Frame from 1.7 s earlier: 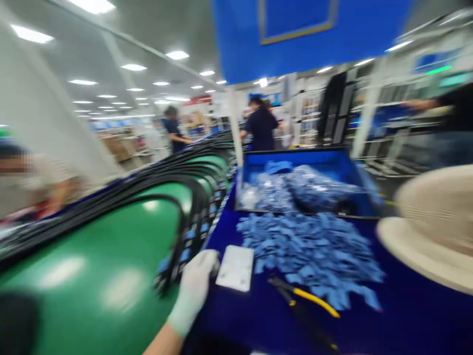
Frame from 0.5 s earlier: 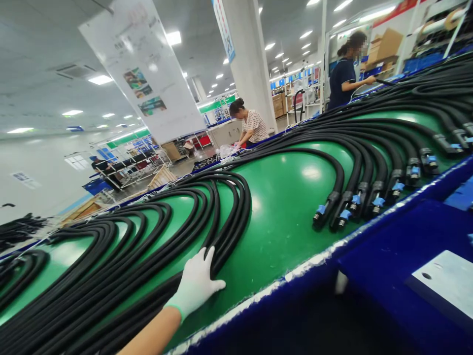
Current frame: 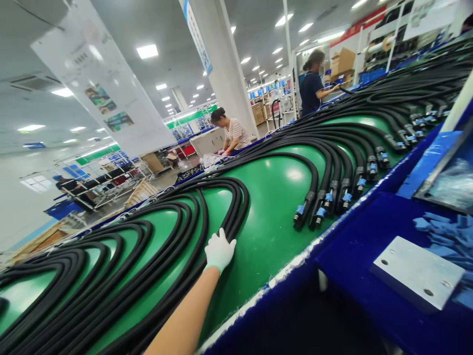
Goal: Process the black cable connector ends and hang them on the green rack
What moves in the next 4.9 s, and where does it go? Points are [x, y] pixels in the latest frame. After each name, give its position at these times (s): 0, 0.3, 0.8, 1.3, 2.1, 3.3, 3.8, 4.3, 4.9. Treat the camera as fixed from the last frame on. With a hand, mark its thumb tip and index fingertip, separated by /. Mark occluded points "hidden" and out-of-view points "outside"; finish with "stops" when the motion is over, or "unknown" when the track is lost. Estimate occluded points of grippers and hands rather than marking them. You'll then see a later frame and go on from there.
yellow and black pliers: outside outside outside outside outside [470, 352] [460, 344] outside [471, 341]
black hose with connector: [245, 200] [258, 194] [268, 205] [270, 206] [295, 214] [294, 206] [300, 207] [307, 205] [314, 203]
black hose with connector: [237, 200] [251, 195] [260, 204] [260, 204] [300, 213] stops
black hose with connector: [231, 202] [245, 195] [250, 203] [251, 202] [291, 208] stops
left hand: [233, 240]/[221, 229] [256, 209]/[247, 204] [234, 273]/[230, 246] [248, 256]/[242, 253] [367, 331]/[380, 327] [402, 294]/[398, 275] [415, 301]/[422, 296] [453, 285]/[457, 279] [445, 287]/[450, 274]

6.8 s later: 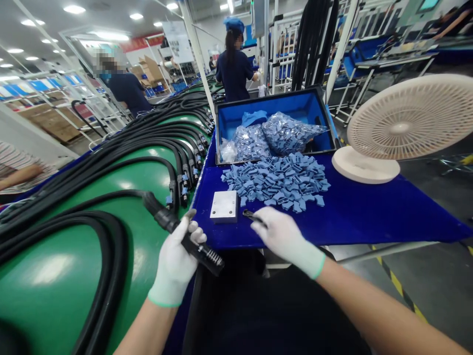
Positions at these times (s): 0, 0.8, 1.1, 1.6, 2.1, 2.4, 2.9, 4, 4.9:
yellow and black pliers: [257, 219] [257, 219] [257, 219] [257, 219] [257, 219] [257, 219] [257, 219] [252, 222] [237, 233]
black hose with connector: [146, 199] [140, 145] [145, 145] [142, 146] [135, 179] stops
black hose with connector: [120, 242] [120, 242] [120, 242] [120, 242] [120, 242] [103, 246] hidden [102, 228] [107, 228]
small blue plastic clip: hidden hidden [225, 201] [206, 199] [166, 230] stops
left hand: [192, 219]/[194, 213] [210, 179]/[209, 174] [211, 180]/[210, 176] [209, 179]/[210, 175] [144, 249]/[140, 244] outside unknown
right hand: [253, 231]/[253, 227] [264, 203]/[262, 198] [228, 204]/[228, 203] [207, 205]/[219, 206] [212, 204]/[214, 207] [214, 203]/[214, 205] [171, 341]/[154, 294] [261, 233]/[248, 229] [243, 240]/[239, 239]

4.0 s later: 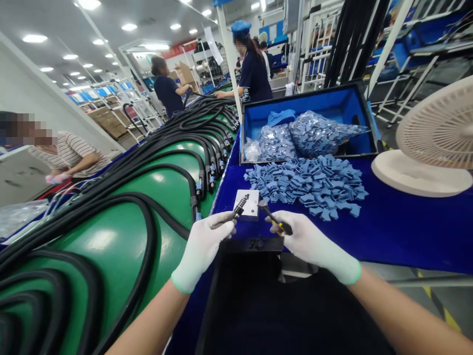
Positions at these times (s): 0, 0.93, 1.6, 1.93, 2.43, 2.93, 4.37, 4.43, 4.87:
yellow and black pliers: [276, 222] [261, 231] [264, 226] [314, 221] stops
black hose with connector: [159, 209] [162, 208] [166, 209] [160, 208] [166, 225] [165, 230] [173, 193] [166, 178] [161, 134]
left hand: [234, 223]/[234, 214] [242, 207]/[246, 200] [246, 205]/[248, 198] [244, 210]/[247, 198] [253, 243]/[267, 241] [253, 244]/[261, 213] [214, 212]/[214, 207] [215, 204]/[213, 200] [232, 171]/[228, 166]
right hand: [284, 234]/[271, 228] [265, 239]/[261, 237] [275, 232]/[270, 233] [270, 249]/[265, 223] [264, 258]/[252, 218] [265, 257]/[253, 220] [261, 222]/[258, 219] [265, 212]/[264, 209] [268, 203]/[267, 204]

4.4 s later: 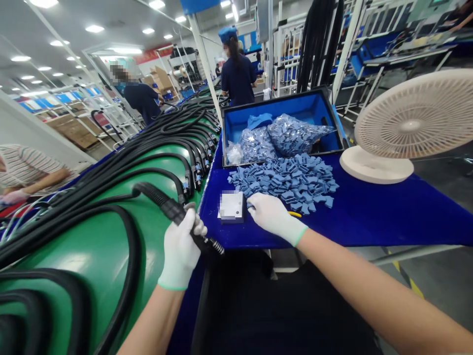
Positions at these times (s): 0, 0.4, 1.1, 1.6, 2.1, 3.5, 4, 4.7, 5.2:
black hose with connector: [142, 188] [136, 144] [159, 142] [162, 141] [159, 141] [97, 173] [164, 189] stops
black hose with connector: [134, 242] [134, 242] [134, 242] [134, 242] [134, 242] [134, 242] [134, 242] [20, 228] [130, 209]
small blue plastic clip: hidden hidden hidden [222, 199] [218, 200] hidden [166, 288] stops
left hand: [197, 210]/[195, 206] [212, 176]/[208, 171] [219, 182]/[218, 178] [220, 183]/[220, 177] [219, 184]/[219, 177] [196, 242]/[198, 227] [147, 288]/[150, 277] [13, 268]/[41, 233] [138, 237]/[130, 223]
right hand: [249, 213]/[248, 211] [252, 204]/[252, 205] [250, 210]/[249, 207] [226, 204]/[225, 204] [220, 206]/[226, 207] [182, 253]/[181, 241] [201, 274]/[196, 269] outside/[146, 309] [214, 324]/[211, 305]

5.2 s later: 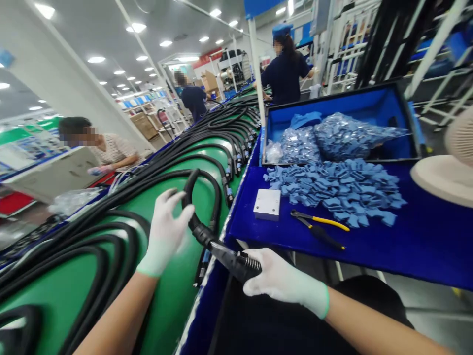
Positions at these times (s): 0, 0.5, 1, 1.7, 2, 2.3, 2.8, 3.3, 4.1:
yellow and black pliers: [319, 226] [309, 218] [280, 226] [278, 227] [278, 227] [280, 224] [286, 224] [325, 221] [325, 221]
black hose with connector: [191, 185] [197, 196] [191, 193] [194, 192] [195, 192] [198, 191] [199, 191] [202, 190] [188, 205]
left hand: [194, 208]/[189, 196] [250, 242]/[256, 235] [253, 218]/[253, 211] [257, 221]/[259, 214] [261, 202]/[267, 197] [268, 205]/[270, 196] [269, 203]/[267, 191] [286, 230]/[299, 224] [283, 245]/[289, 215]
right hand: [250, 296]/[247, 280] [317, 232]/[321, 230] [292, 241]/[267, 228] [280, 242]/[272, 239] [285, 235]/[282, 235] [280, 236]/[274, 224] [296, 233]/[285, 225] [294, 241]/[290, 213] [298, 256]/[286, 213]

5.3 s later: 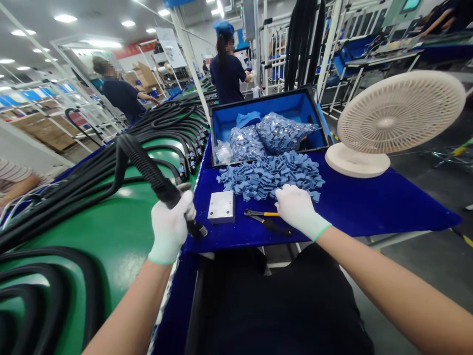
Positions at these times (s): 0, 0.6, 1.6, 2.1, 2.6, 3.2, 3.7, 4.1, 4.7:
yellow and black pliers: [268, 219] [268, 219] [268, 219] [261, 221] [257, 222] [258, 225] [268, 221] [268, 221] [241, 222]
black hose with connector: hidden [139, 132] [166, 137] [137, 161] [156, 191] stops
black hose with connector: [93, 281] [93, 281] [93, 281] [93, 281] [78, 282] [131, 237] [89, 181] [148, 205] [135, 196]
small blue plastic clip: hidden hidden [207, 198] [157, 232] [145, 329] [145, 329] [145, 329] [145, 329] hidden
right hand: [280, 200]/[283, 198] [271, 195]/[264, 184] [208, 204]/[218, 203] [231, 217]/[238, 214] [260, 225]/[265, 226] [256, 233]/[259, 226] [191, 306]/[180, 273] [251, 248]/[252, 244] [249, 232]/[237, 230]

